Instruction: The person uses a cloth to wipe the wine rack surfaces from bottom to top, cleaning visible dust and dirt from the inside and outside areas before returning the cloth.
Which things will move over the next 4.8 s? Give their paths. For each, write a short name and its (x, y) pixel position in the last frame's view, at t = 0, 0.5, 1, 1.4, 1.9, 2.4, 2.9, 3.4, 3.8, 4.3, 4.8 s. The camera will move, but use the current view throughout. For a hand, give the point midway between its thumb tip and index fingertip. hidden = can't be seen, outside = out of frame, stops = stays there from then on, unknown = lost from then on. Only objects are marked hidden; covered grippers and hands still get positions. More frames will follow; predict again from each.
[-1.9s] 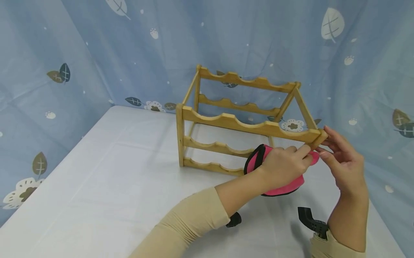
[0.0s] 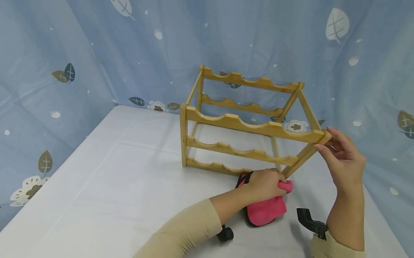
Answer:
pink cloth with black trim: (265, 204) (275, 190) (285, 183) (294, 174) (292, 174) (280, 169) (265, 165) (245, 159) (232, 156) (204, 148) (193, 147)
left hand: (288, 190) (289, 170) (302, 158) (318, 147) (310, 144) (287, 141) (267, 135) (243, 130) (229, 127) (196, 118) (183, 118)

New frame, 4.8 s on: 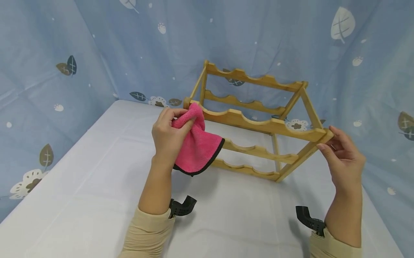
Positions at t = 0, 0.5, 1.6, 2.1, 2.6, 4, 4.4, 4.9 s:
pink cloth with black trim: (196, 144) (221, 160) (278, 191) (272, 189) (262, 185) (207, 169) (190, 165) (200, 174)
left hand: (187, 114) (222, 133) (293, 168) (283, 166) (271, 163) (207, 147) (186, 143) (197, 155)

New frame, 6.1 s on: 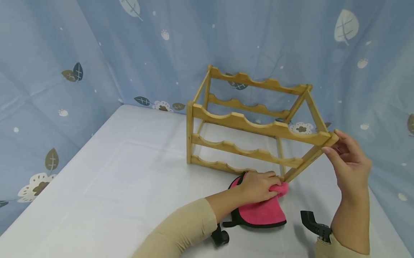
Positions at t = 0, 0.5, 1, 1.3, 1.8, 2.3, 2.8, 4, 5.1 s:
pink cloth with black trim: (259, 206) (263, 203) (261, 201) (252, 198) (238, 195) (218, 192) (203, 188) (181, 180) (187, 171)
wooden wine rack: (255, 125) (255, 125) (255, 124) (254, 124) (254, 124) (254, 125) (254, 125) (254, 124) (264, 142)
left hand: (280, 191) (280, 187) (274, 185) (263, 181) (249, 179) (228, 174) (213, 170) (178, 157) (187, 148)
right hand: (331, 142) (332, 141) (332, 141) (332, 141) (331, 141) (331, 141) (331, 141) (330, 141) (342, 186)

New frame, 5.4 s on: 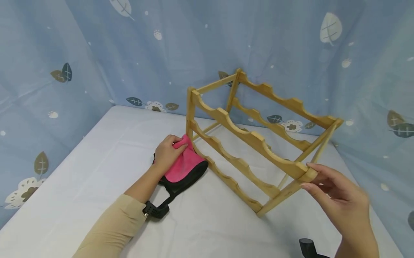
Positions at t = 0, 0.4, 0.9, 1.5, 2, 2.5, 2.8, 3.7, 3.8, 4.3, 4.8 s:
pink cloth with black trim: (183, 165) (172, 175) (166, 183) (171, 197) (171, 197) (171, 196) (171, 196) (171, 196) (170, 196) (171, 196) (187, 187)
wooden wine rack: (256, 138) (246, 136) (239, 136) (239, 135) (239, 135) (255, 138) (265, 141) (252, 133) stops
left hand: (182, 144) (177, 153) (172, 163) (186, 175) (186, 175) (185, 175) (184, 175) (183, 175) (183, 174) (181, 175) (187, 163)
right hand: (308, 178) (269, 176) (286, 162) (329, 133) (319, 137) (337, 147) (345, 158) (308, 151) stops

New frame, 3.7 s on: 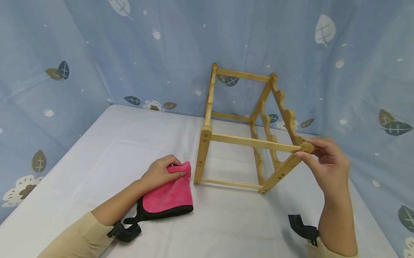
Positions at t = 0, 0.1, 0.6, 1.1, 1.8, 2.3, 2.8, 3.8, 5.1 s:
pink cloth with black trim: (168, 193) (168, 193) (169, 193) (184, 183) (195, 165) (190, 181) (182, 191) (186, 203) (274, 176)
left hand: (181, 172) (181, 172) (178, 172) (185, 160) (199, 140) (196, 158) (192, 170) (198, 185) (304, 153)

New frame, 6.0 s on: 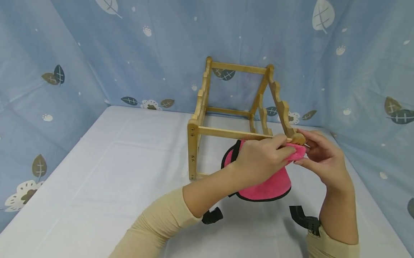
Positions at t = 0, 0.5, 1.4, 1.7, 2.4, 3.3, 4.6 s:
pink cloth with black trim: (264, 178) (260, 189) (251, 208) (251, 208) (260, 197) (270, 182) (221, 174)
left hand: (294, 155) (287, 169) (270, 192) (269, 193) (276, 173) (284, 152) (223, 144)

